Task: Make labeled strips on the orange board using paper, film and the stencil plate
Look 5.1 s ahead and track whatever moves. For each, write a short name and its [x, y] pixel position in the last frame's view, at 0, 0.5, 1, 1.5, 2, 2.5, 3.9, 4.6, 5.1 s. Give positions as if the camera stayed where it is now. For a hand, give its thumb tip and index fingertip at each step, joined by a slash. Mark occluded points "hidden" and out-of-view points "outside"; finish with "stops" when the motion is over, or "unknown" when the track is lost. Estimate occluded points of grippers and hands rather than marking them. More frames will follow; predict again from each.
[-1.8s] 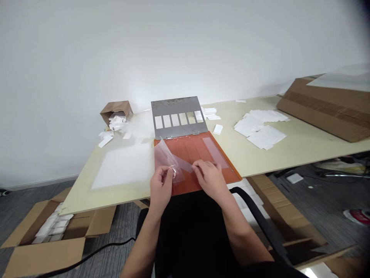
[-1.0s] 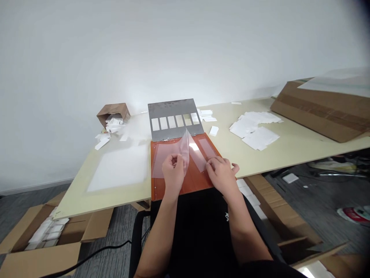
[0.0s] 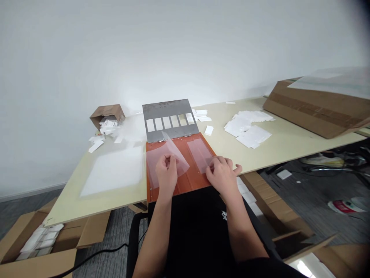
clear film sheet: [166, 157] [155, 165] [152, 164] [147, 166] [143, 169] [139, 168] [134, 163] [137, 164] [138, 163]
left hand: [172, 156]/[174, 158] [156, 168]/[158, 167] [151, 169]/[155, 168] [153, 176]/[155, 174] [156, 179]/[152, 173] [152, 181]/[146, 171] [155, 179]/[155, 174] [158, 180]/[160, 174] [158, 180]/[159, 174]
right hand: [211, 167]/[209, 168] [204, 164]/[200, 163] [201, 162]/[200, 162] [200, 163]/[199, 162] [203, 162]/[204, 157] [202, 163]/[202, 155] [165, 182]/[161, 185] [168, 182]/[165, 185] [167, 182]/[164, 183]

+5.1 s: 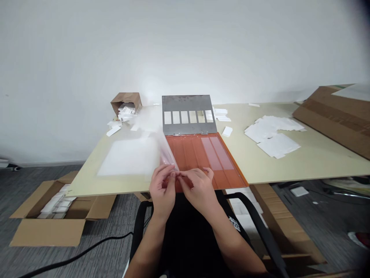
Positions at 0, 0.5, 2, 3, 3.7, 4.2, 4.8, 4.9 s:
clear film sheet: [155, 153] [161, 154] [172, 150] [166, 154] [142, 155] [144, 154] [145, 148] [145, 149]
left hand: [174, 173]/[174, 167] [179, 175]/[174, 161] [192, 170]/[174, 148] [180, 166]/[164, 150] [165, 174]/[147, 158] [161, 171]/[153, 160] [162, 168]/[155, 155] [163, 169]/[156, 156]
right hand: [182, 176]/[178, 177] [185, 173]/[181, 176] [207, 165]/[204, 168] [203, 170]/[199, 167] [198, 169]/[199, 160] [198, 169]/[199, 160] [166, 174]/[167, 175] [165, 174]/[167, 175]

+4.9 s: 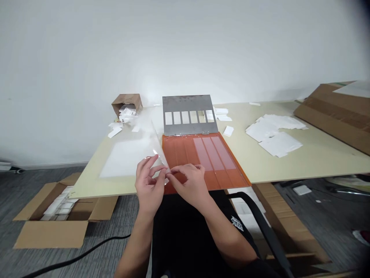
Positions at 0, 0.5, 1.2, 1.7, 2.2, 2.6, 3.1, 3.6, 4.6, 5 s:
clear film sheet: [147, 150] [152, 147] [154, 147] [154, 147] [158, 150] [161, 155] stops
translucent film strip: hidden hidden hidden hidden hidden [175, 160] [179, 160] [182, 159] [189, 162] [190, 162]
left hand: [165, 169]/[158, 156] [169, 172]/[165, 160] [173, 173]/[168, 161] [171, 172]/[166, 159] [171, 173]/[167, 156] [176, 178]/[160, 152] [180, 177]/[154, 150] [183, 175]/[152, 150] [182, 172]/[152, 149] [180, 171]/[152, 150]
right hand: [168, 174]/[169, 175] [176, 174]/[168, 176] [178, 176]/[172, 178] [179, 175]/[173, 177] [179, 173]/[177, 178] [184, 169]/[182, 174] [190, 170]/[188, 173] [195, 171]/[193, 173] [201, 174]/[200, 177] [204, 176]/[201, 169]

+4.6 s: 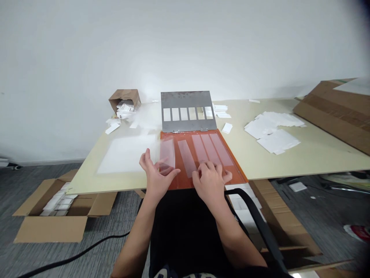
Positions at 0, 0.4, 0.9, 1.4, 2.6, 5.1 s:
clear film sheet: [158, 153] [158, 153] [146, 153] [140, 154] [141, 151] [151, 156]
translucent film strip: [187, 158] [188, 158] [189, 153] [191, 156] [190, 152] [190, 151]
left hand: [179, 168]/[150, 146] [178, 168]/[150, 146] [172, 172]/[144, 149] [164, 170]/[139, 149] [155, 167]/[141, 149] [172, 198]/[171, 187]
right hand: [199, 171]/[198, 174] [202, 172]/[198, 165] [194, 170]/[191, 167] [192, 169]/[192, 168] [188, 170]/[190, 163] [176, 171]/[175, 173]

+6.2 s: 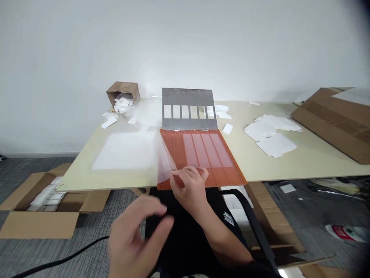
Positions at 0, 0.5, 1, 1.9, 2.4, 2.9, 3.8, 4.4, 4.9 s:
clear film sheet: [153, 156] [151, 157] [150, 156] [136, 148] [152, 151] [151, 150] [154, 140] [155, 137] [160, 135]
translucent film strip: hidden hidden hidden hidden hidden hidden [168, 151] [173, 151] [180, 150]
right hand: [174, 175]/[172, 178] [175, 174]/[174, 177] [175, 173]/[173, 175] [169, 179]/[168, 174] [183, 177]/[176, 176] [190, 172]/[183, 176] [180, 158]/[175, 162] [185, 163]/[183, 167] [189, 166]/[188, 169]

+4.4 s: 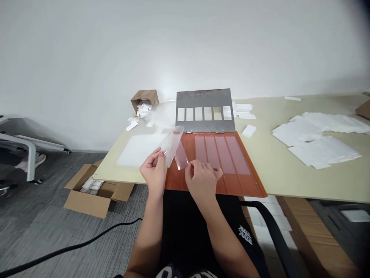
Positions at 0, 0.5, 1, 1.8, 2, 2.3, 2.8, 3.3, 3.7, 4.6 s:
clear film sheet: [164, 139] [168, 137] [163, 136] [152, 146] [150, 148] [150, 149] [151, 150] [154, 149] [152, 146] [151, 139]
translucent film strip: [180, 153] [188, 152] stops
left hand: [163, 152]/[163, 152] [169, 144]/[169, 143] [166, 143]/[166, 142] [148, 163]/[148, 162] [146, 165]/[147, 164] [147, 169]/[147, 168] [146, 168]/[147, 169] [148, 166]/[148, 167] [149, 170]/[151, 172] [143, 176]/[147, 177]
right hand: [192, 165]/[190, 169] [197, 168]/[196, 171] [196, 171]/[196, 173] [193, 172]/[190, 169] [193, 170]/[191, 168] [196, 168]/[192, 167] [204, 168]/[200, 164] [204, 167]/[202, 161] [162, 177]/[165, 177] [160, 173]/[160, 167]

